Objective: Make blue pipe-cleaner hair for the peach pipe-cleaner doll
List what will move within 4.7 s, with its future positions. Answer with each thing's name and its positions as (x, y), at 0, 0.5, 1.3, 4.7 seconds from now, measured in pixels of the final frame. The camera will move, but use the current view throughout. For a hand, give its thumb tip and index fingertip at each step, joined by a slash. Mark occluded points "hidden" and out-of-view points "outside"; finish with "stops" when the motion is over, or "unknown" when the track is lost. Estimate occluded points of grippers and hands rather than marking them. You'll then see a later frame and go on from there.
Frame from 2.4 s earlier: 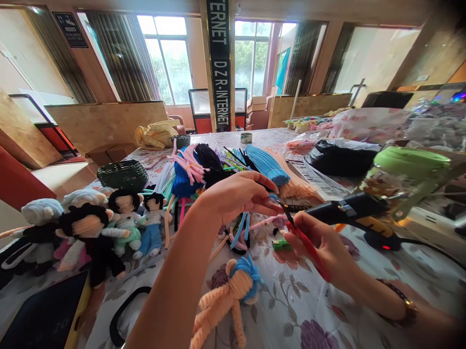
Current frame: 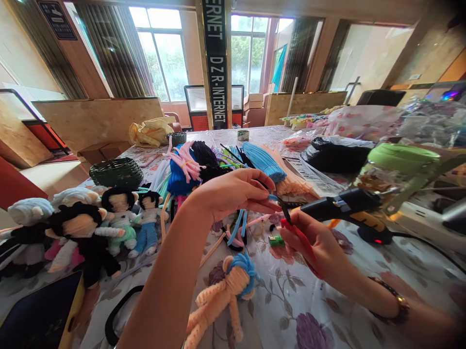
red-handled scissors: (295, 232) (294, 231) (304, 217) hidden
short blue pipe-cleaner piece: (272, 198) (272, 198) (284, 207) hidden
left hand: (274, 195)/(277, 190) (273, 195)/(277, 190) (277, 200)/(293, 198) unknown
right hand: (280, 230)/(287, 235) (281, 230)/(289, 236) (293, 212)/(287, 228) unknown

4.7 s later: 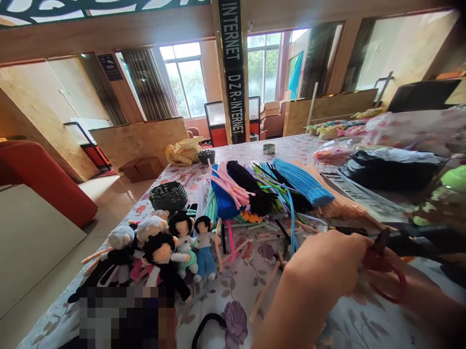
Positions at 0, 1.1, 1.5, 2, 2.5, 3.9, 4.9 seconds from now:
red-handled scissors: hidden (389, 270) (382, 283) (383, 309) (449, 314) stops
peach pipe-cleaner doll with blue hair: (299, 324) (299, 324) (299, 324) (299, 324) (299, 324) (301, 330) (300, 337)
short blue pipe-cleaner piece: hidden hidden (325, 256) (319, 264) (314, 271) (320, 290) (319, 293)

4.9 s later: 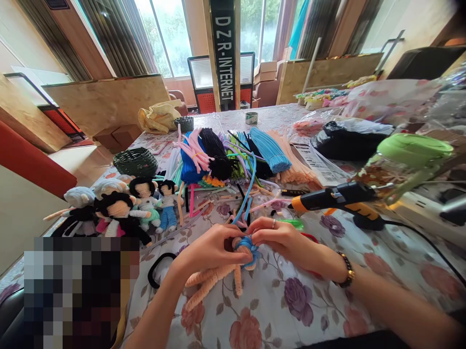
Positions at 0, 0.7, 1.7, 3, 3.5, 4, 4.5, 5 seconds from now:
peach pipe-cleaner doll with blue hair: (230, 267) (230, 268) (231, 267) (259, 256) (260, 257) (263, 261) (270, 268) (269, 269)
short blue pipe-cleaner piece: (246, 238) (246, 238) (248, 238) (248, 222) (251, 224) (254, 225) (258, 234) (257, 234)
left hand: (250, 257)/(247, 254) (252, 257)/(245, 257) (255, 251)/(250, 253) (244, 228)/(248, 220) (246, 231)/(253, 228) (251, 236)/(256, 232) (252, 235)/(258, 233) (257, 245)/(256, 228)
right hand: (260, 242)/(253, 251) (260, 241)/(252, 250) (257, 231)/(250, 236) (264, 240)/(252, 216) (263, 241)/(252, 217) (264, 238)/(254, 221) (261, 239)/(255, 234) (262, 240)/(255, 232)

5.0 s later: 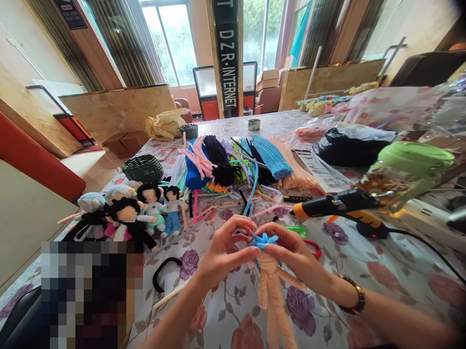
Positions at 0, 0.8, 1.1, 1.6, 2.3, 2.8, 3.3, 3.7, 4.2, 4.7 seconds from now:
peach pipe-cleaner doll with blue hair: (271, 275) (268, 273) (266, 270) (265, 268) (266, 266) (264, 264) (264, 265) (263, 265) stops
left hand: (258, 251)/(257, 234) (272, 269)/(263, 221) (268, 264)/(262, 217) (267, 263)/(263, 219) (268, 258)/(255, 232) (266, 257)/(258, 236) (266, 257)/(257, 235) (266, 257)/(254, 233) stops
right hand: (263, 246)/(257, 238) (285, 223)/(255, 223) (287, 229)/(258, 222) (277, 235)/(259, 225) (276, 237)/(270, 224) (280, 229)/(271, 218) (278, 240)/(263, 231) (276, 238)/(266, 228) (269, 239)/(268, 234) (274, 240)/(269, 231)

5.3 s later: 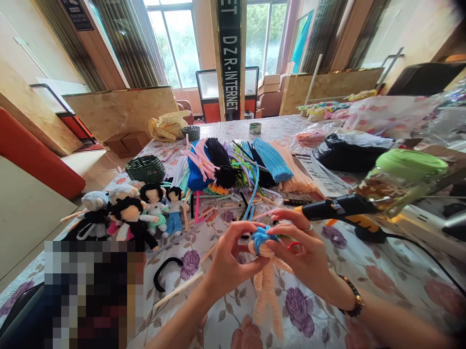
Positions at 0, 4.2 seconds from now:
peach pipe-cleaner doll with blue hair: (267, 269) (252, 259)
left hand: (270, 262)/(257, 233) (253, 248)/(249, 233)

